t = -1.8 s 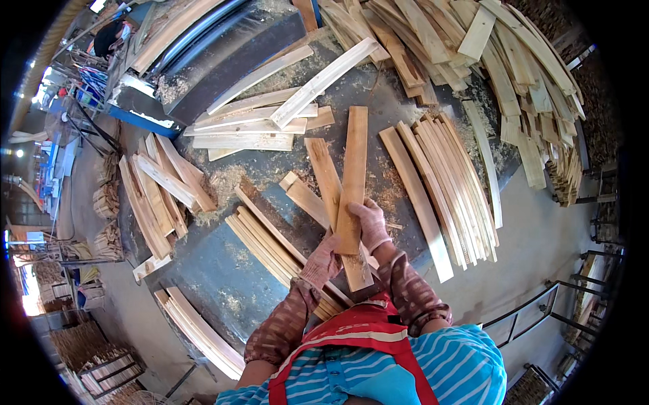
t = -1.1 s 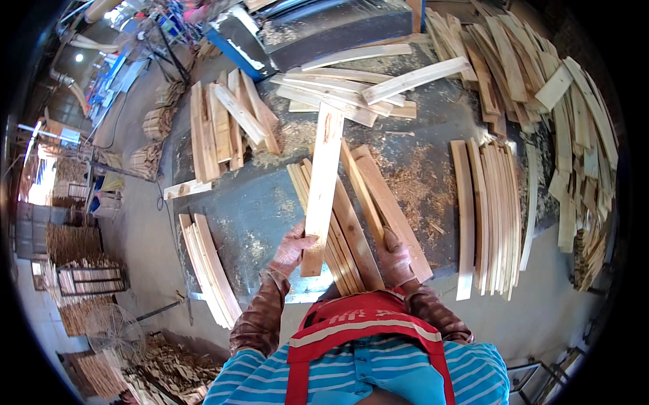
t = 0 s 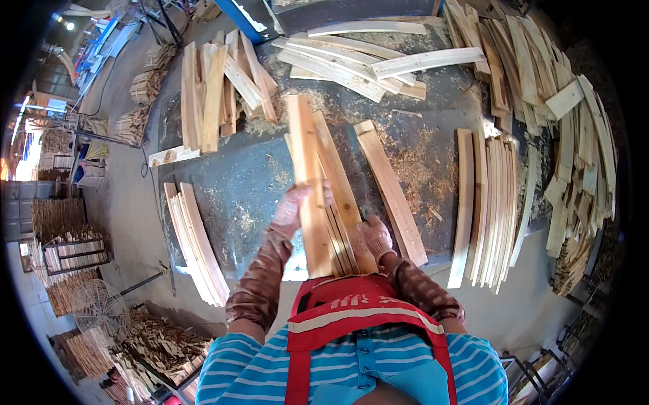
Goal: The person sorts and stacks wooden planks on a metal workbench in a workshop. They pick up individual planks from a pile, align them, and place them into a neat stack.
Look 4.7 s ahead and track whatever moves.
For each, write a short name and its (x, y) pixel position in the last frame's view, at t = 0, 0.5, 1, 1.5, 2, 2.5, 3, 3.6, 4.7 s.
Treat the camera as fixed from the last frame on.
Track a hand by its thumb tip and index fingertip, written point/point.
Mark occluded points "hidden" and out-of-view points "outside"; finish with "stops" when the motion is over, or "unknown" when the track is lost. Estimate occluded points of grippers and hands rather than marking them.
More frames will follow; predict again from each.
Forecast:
tan wooden plank: (309, 184) (307, 205) (318, 199) (318, 199) (318, 199) hidden hidden hidden hidden
reddish-brown wooden plank: (391, 192) (391, 192) (384, 187) (413, 198) (450, 194) (459, 189) (462, 195) (465, 202) (465, 202)
smooth light-brown plank: (463, 206) (463, 206) (463, 206) (458, 191) (446, 192) (452, 189) (455, 195) (458, 201) (458, 201)
pale knotted plank: (428, 61) (428, 61) (428, 61) (428, 61) (428, 61) (428, 61) (427, 59) (352, 101) (363, 158)
brown wooden plank: hidden hidden hidden hidden hidden hidden (369, 51) (354, 74) (431, 161)
left hand: (310, 189)/(321, 181) (303, 207)/(302, 203) (378, 200)/(358, 180) (425, 218)/(417, 193) (429, 222)/(430, 216) (395, 134)/(388, 119) (380, 86)/(375, 59) (341, 161)/(341, 163) (357, 216)/(364, 205)
right hand: (358, 223)/(362, 222) (351, 236)/(353, 226) (383, 220)/(395, 202) (446, 238)/(459, 225) (439, 236)/(454, 227) (448, 235)/(470, 225) (426, 91)/(436, 80) (384, 122)/(396, 122) (419, 239)/(424, 226)

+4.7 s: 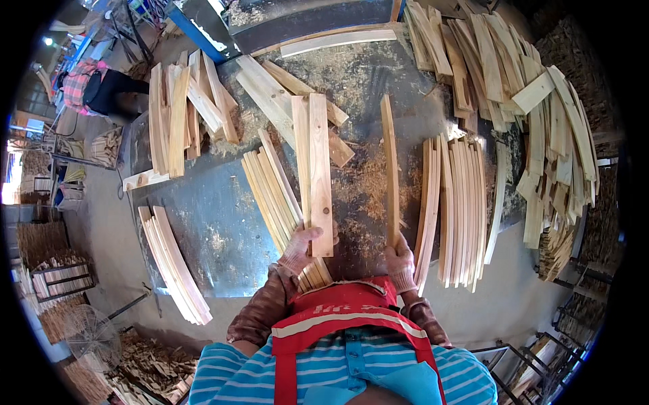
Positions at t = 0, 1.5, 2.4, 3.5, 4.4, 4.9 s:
pale knotted plank: (320, 174) (259, 219) (248, 220) (180, 261) stops
brown wooden plank: (391, 170) (420, 207) (415, 197) stops
left hand: (319, 231)/(327, 218) (277, 246)/(266, 243) (256, 244)/(252, 238) (280, 234)/(274, 232) (327, 140)/(302, 135) (319, 136)/(316, 129)
right hand: (386, 247)/(391, 234) (422, 249)/(440, 231) (338, 259)/(336, 242) (412, 248)/(428, 228) (352, 179)/(364, 151) (323, 138)/(331, 131)

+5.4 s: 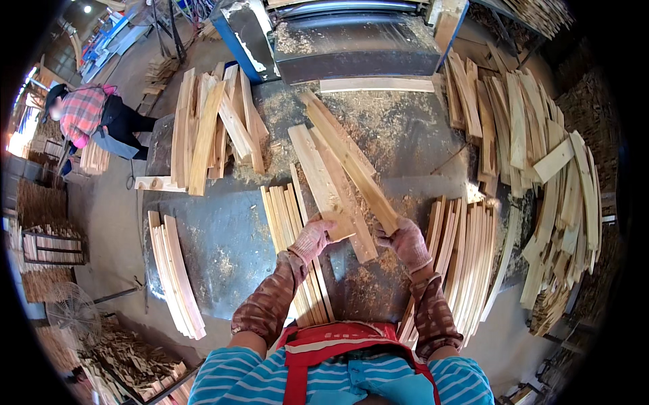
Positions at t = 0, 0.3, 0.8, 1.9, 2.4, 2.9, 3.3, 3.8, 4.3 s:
short pale plank: (319, 180) (307, 189) (278, 179) (199, 114) stops
pinkish knotted plank: (352, 164) (330, 195) (334, 198) (251, 246) (272, 233) (273, 245) stops
wide beige plank: (347, 208) (351, 210) (350, 198) (342, 201) (321, 207) (231, 263) (188, 273) (181, 271) (179, 267)
narrow tan plank: (343, 137) (343, 137) (343, 137) (343, 137) (343, 137) (343, 137) (329, 125) (356, 121) (375, 172)
left hand: (334, 224)/(336, 212) (331, 231)/(336, 227) (291, 229)/(294, 223) (267, 286)/(262, 281) (304, 256)/(305, 243) (239, 316)/(237, 311) (196, 313)/(181, 313) (191, 314)/(175, 304) (228, 223)/(211, 203)
right hand: (398, 221)/(384, 214) (340, 270)/(350, 250) (351, 273)/(371, 249) (373, 246)/(364, 243) (342, 276)/(335, 269) (360, 191)/(367, 179) (357, 176)/(369, 153) (373, 165)/(383, 156) (392, 221)/(402, 201)

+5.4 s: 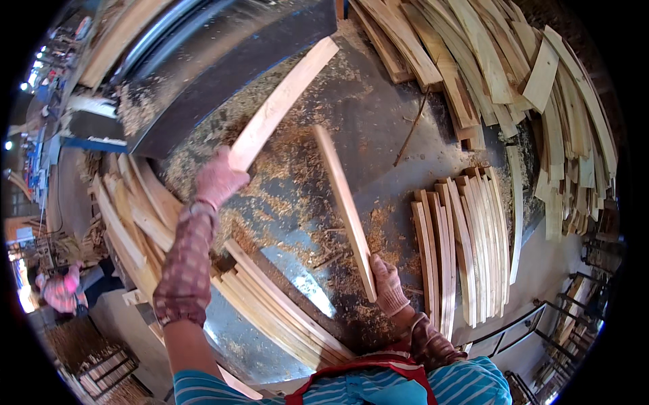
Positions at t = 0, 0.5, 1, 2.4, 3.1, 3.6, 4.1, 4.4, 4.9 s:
narrow tan plank: (345, 211) (310, 307) (288, 312) hidden hidden hidden hidden hidden hidden
long pale plank: (282, 101) (234, 312) (311, 310) (471, 282) (469, 290) (313, 310) (317, 329) stops
bunch of curved planks: hidden hidden hidden hidden hidden hidden (444, 261) (434, 256) (414, 260)
bundle of tan planks: hidden hidden hidden hidden hidden hidden (422, 276) (415, 266) (390, 263)
left hand: (248, 180)/(228, 156) (250, 352)/(250, 342) (340, 356)/(332, 343) (301, 270)/(284, 255) (407, 232)/(401, 228) (251, 331)/(237, 325) (274, 328)/(258, 323) (390, 305)/(376, 285) (400, 287)/(384, 283)
right hand: (375, 256)/(362, 266) (345, 330)/(350, 323) (318, 338)/(330, 303) (462, 312)/(453, 302) (448, 341)/(458, 325) (342, 339)/(344, 326) (435, 302)/(460, 286) (426, 302)/(441, 286) (409, 297)/(419, 278)

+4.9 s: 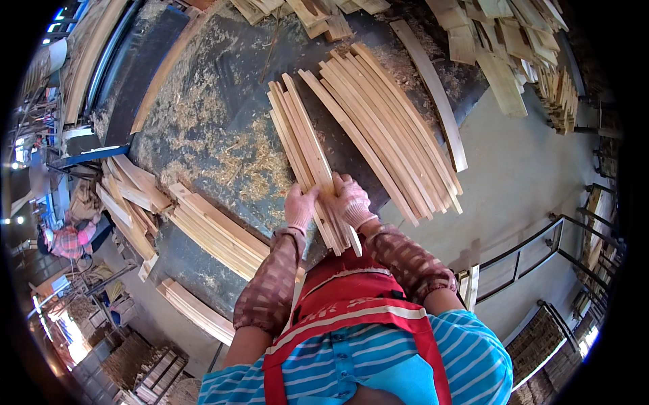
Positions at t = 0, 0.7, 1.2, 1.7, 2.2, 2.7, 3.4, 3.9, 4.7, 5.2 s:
bunch of curved planks: (316, 157) (330, 149) (431, 106) (430, 106) (433, 101) (274, 120) (272, 159) (274, 160) (267, 165) (281, 169)
whitish wooden plank: hidden hidden hidden hidden hidden hidden (344, 136) (318, 130) (276, 154) (287, 162)
bundle of tan planks: (300, 167) (301, 169) (345, 149) (344, 146) (345, 146) (338, 139) (338, 139) (338, 139) (338, 139) (329, 134)
left hand: (317, 189)/(306, 189) (315, 185)/(292, 175) (356, 163)/(337, 154) (363, 152)/(342, 145) (347, 157)/(322, 147) (297, 156)/(289, 151) (305, 171)/(280, 162) (305, 168)/(278, 159) (285, 181)/(279, 180) (298, 188)/(261, 185)
right hand: (322, 195)/(335, 177) (335, 182)/(343, 171) (451, 153)/(454, 133) (448, 156)/(453, 137) (451, 150)/(455, 132) (318, 205)/(314, 179) (309, 77)/(307, 69) (329, 141)/(320, 111) (280, 175)/(286, 170) (341, 190)/(336, 180)

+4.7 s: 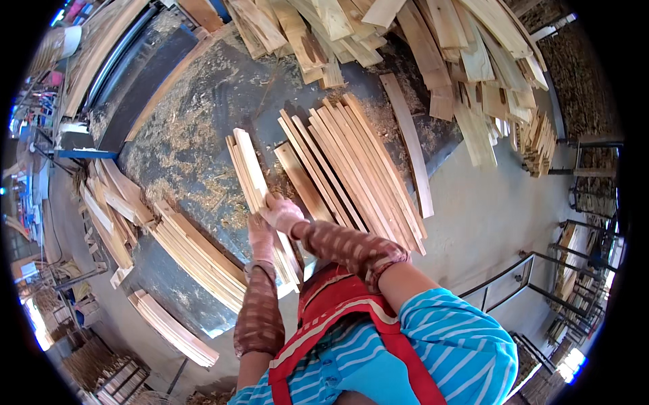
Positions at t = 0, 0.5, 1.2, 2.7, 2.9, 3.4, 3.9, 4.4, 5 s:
bunch of curved planks: (256, 202) (270, 208) (283, 167) (283, 167) (283, 167) (283, 167) (255, 206) (265, 206) (256, 198)
pair of pale planks: hidden hidden (350, 179) (350, 179) (350, 179) (347, 174) (275, 201) stops
bundle of tan planks: (312, 177) (312, 177) (330, 184) (329, 191) (326, 190) (323, 184) (323, 184) (322, 176) (323, 185)
left hand: (266, 214)/(260, 212) (277, 222)/(243, 214) (335, 193)/(307, 186) (321, 143)/(310, 120) (323, 144)/(313, 122) (271, 164)/(238, 146) (267, 217)/(242, 216) (281, 217)/(249, 208) (343, 200)/(311, 189)
right hand: (263, 209)/(268, 205) (316, 227)/(313, 217) (387, 225)/(385, 210) (392, 207)/(400, 187) (378, 217)/(383, 194) (362, 221)/(369, 194) (280, 220)/(289, 205) (330, 210)/(336, 187) (380, 183)/(379, 179)

